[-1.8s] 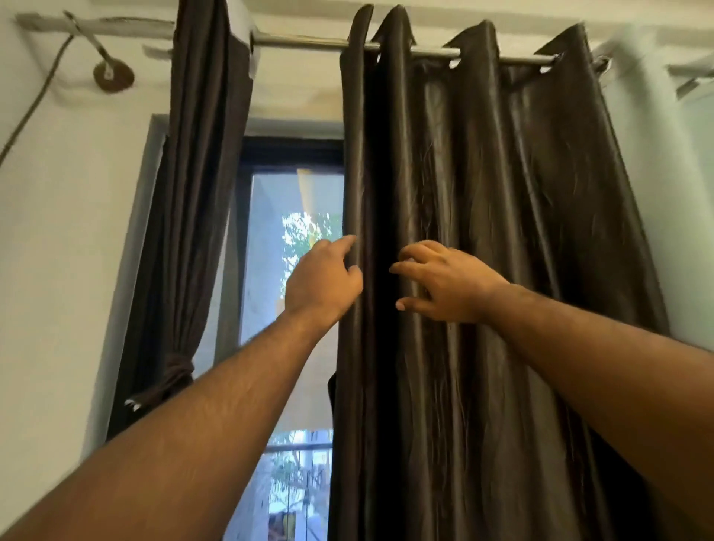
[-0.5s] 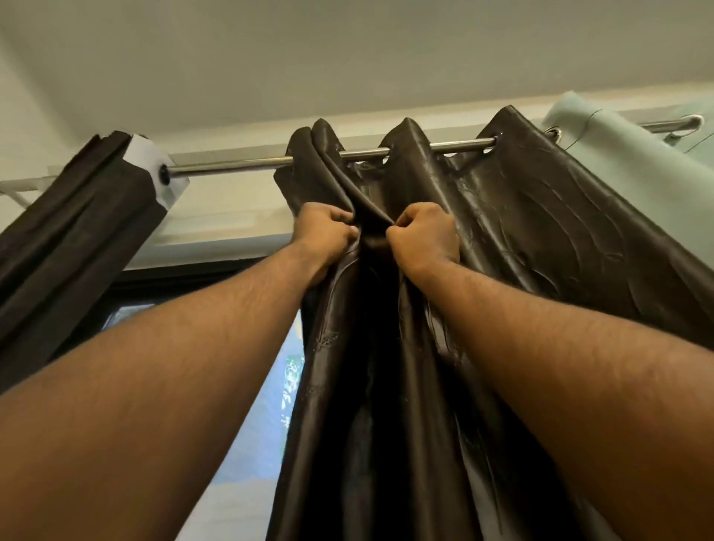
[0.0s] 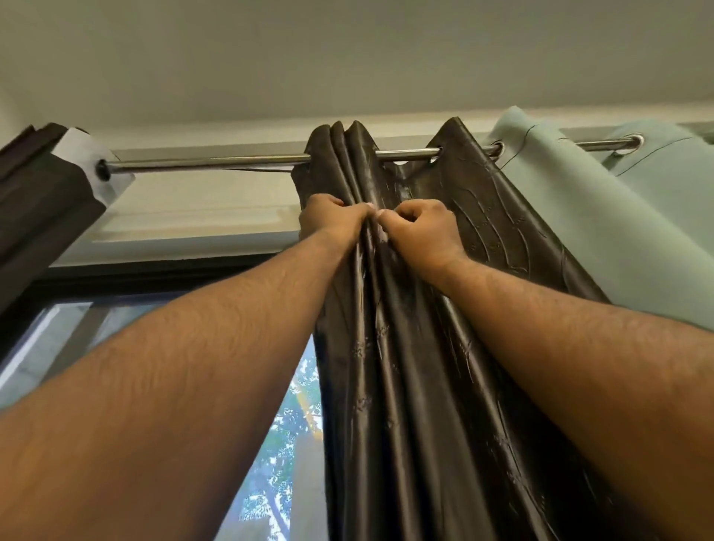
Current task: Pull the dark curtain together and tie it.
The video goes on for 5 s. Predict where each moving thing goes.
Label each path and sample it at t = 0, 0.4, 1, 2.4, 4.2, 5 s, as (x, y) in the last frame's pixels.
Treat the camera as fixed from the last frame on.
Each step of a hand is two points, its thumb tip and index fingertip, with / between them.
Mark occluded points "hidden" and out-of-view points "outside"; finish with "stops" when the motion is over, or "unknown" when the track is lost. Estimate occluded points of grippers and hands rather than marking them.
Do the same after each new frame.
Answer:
dark brown glossy curtain: (413, 346) (358, 344) (274, 349) (254, 337) hidden (267, 372)
left hand: (373, 202)/(356, 207) (301, 212)/(307, 199) (225, 186)/(228, 191) (247, 203)/(235, 166) unknown
right hand: (378, 205)/(385, 233) (341, 223)/(368, 218) (237, 195)/(226, 196) (260, 210)/(249, 168) unknown

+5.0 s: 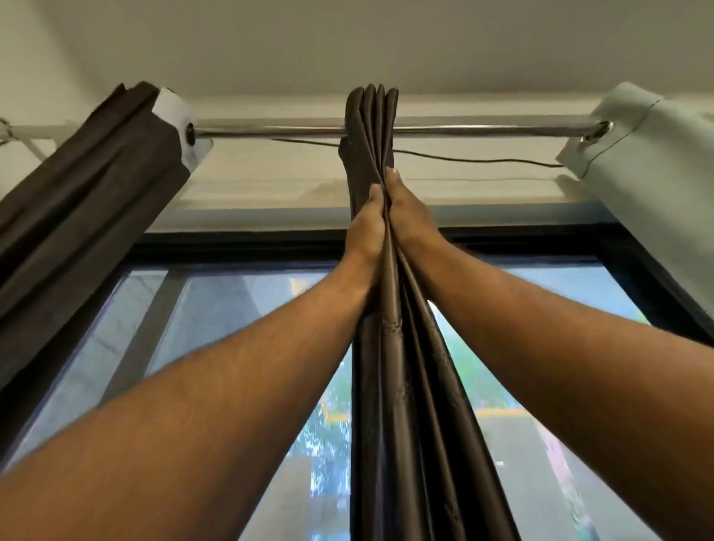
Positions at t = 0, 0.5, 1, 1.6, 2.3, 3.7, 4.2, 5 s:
dark brown glossy curtain: (396, 346) (408, 400) (401, 451) outside outside outside outside (418, 522)
left hand: (374, 192)/(395, 199) (392, 324)/(364, 274) (342, 383)/(342, 381) (389, 450)/(373, 463) outside outside/(379, 512) outside/(407, 535) (428, 425)/(372, 429)

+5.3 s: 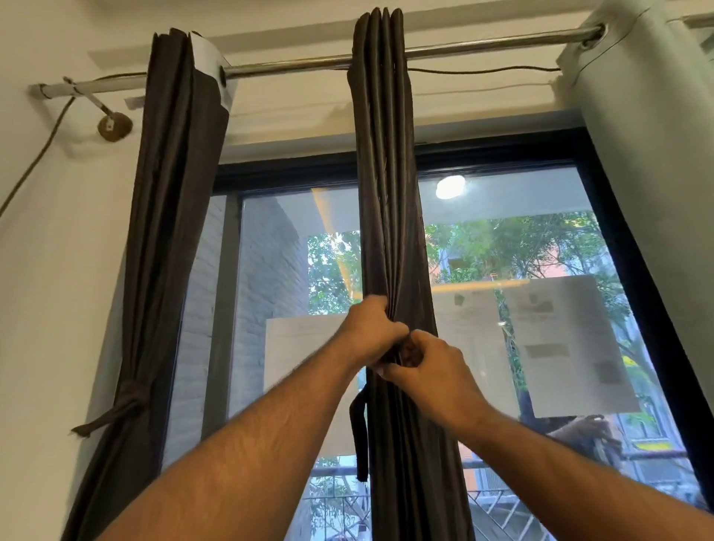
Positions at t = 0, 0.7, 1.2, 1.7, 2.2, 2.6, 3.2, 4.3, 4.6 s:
dark brown glossy curtain: (402, 318) (409, 331) (416, 334) (402, 339) (396, 352) (391, 348) (388, 344) (382, 335) (393, 325)
dark fabric tie strap: (359, 429) (359, 429) (411, 419) (396, 447) (447, 462) (472, 433) (412, 396) (376, 373) (391, 370)
left hand: (401, 324)/(394, 320) (402, 332)/(410, 337) (420, 355)/(397, 313) (410, 371)/(413, 383) (406, 381)/(379, 404) (403, 387)/(372, 384) (389, 345)/(383, 383) (368, 367)/(381, 376) (381, 386)/(385, 390)
right hand: (376, 363)/(392, 355) (417, 362)/(401, 339) (421, 363)/(417, 362) (411, 368)/(405, 390) (407, 377)/(393, 390) (399, 379)/(407, 390) (404, 373)/(402, 368) (373, 384)/(378, 381) (387, 355)/(389, 358)

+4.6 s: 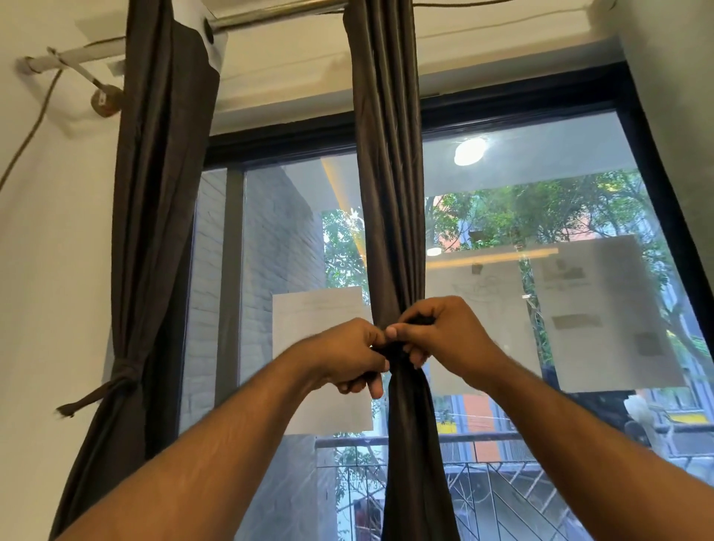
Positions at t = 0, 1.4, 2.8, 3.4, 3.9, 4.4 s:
dark brown glossy curtain: (398, 296) (392, 304) (412, 434) (415, 505) outside outside
left hand: (386, 361)/(391, 365) (397, 350)/(393, 349) (367, 360)/(370, 364) outside outside outside
right hand: (390, 328)/(394, 331) (394, 351)/(399, 357) (428, 382)/(430, 383) outside outside outside

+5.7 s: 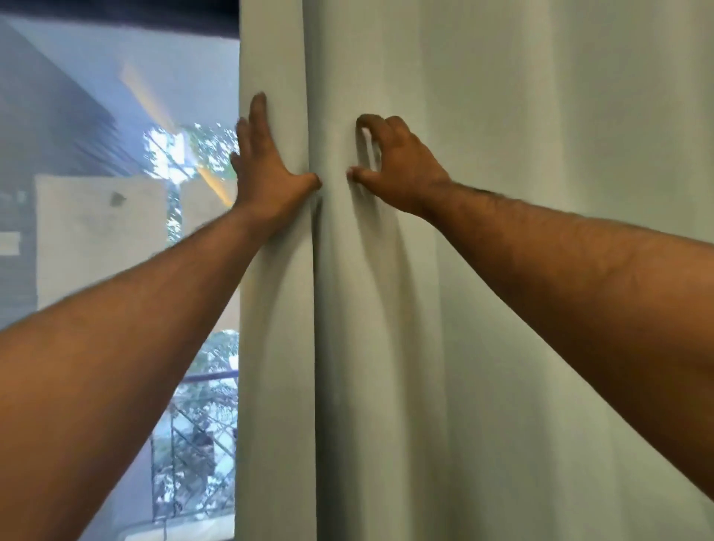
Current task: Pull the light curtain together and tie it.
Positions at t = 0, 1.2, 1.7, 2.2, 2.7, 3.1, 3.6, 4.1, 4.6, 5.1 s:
pale green curtain: (446, 279) (328, 148) (361, 127) (462, 120) (467, 107) (428, 97) (368, 104) (408, 93) (372, 91) (328, 87)
left hand: (320, 178)/(260, 104) outside (284, 7)/outside outside outside (348, 5)/outside outside (344, 6)/outside (341, 12)/outside outside
right hand: (350, 171)/(363, 122) outside outside outside outside outside outside outside outside outside

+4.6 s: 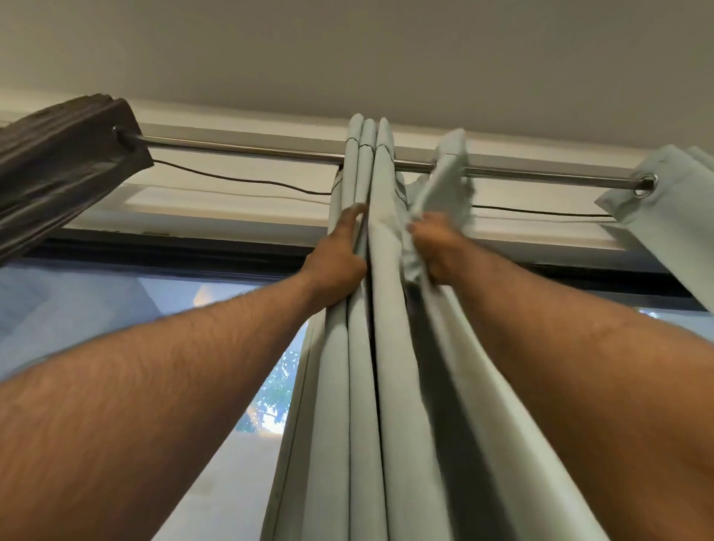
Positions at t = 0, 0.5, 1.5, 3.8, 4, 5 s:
pale green curtain: (402, 335) (350, 329) (356, 317) (359, 518) outside hidden
left hand: (366, 264)/(369, 210) (351, 255)/(329, 204) (327, 232)/(329, 233) (354, 447)/(335, 397) (315, 507)/(313, 476) outside
right hand: (408, 229)/(401, 231) (346, 206)/(350, 208) (368, 214)/(359, 213) (392, 422)/(381, 418) (423, 500)/(428, 528) outside

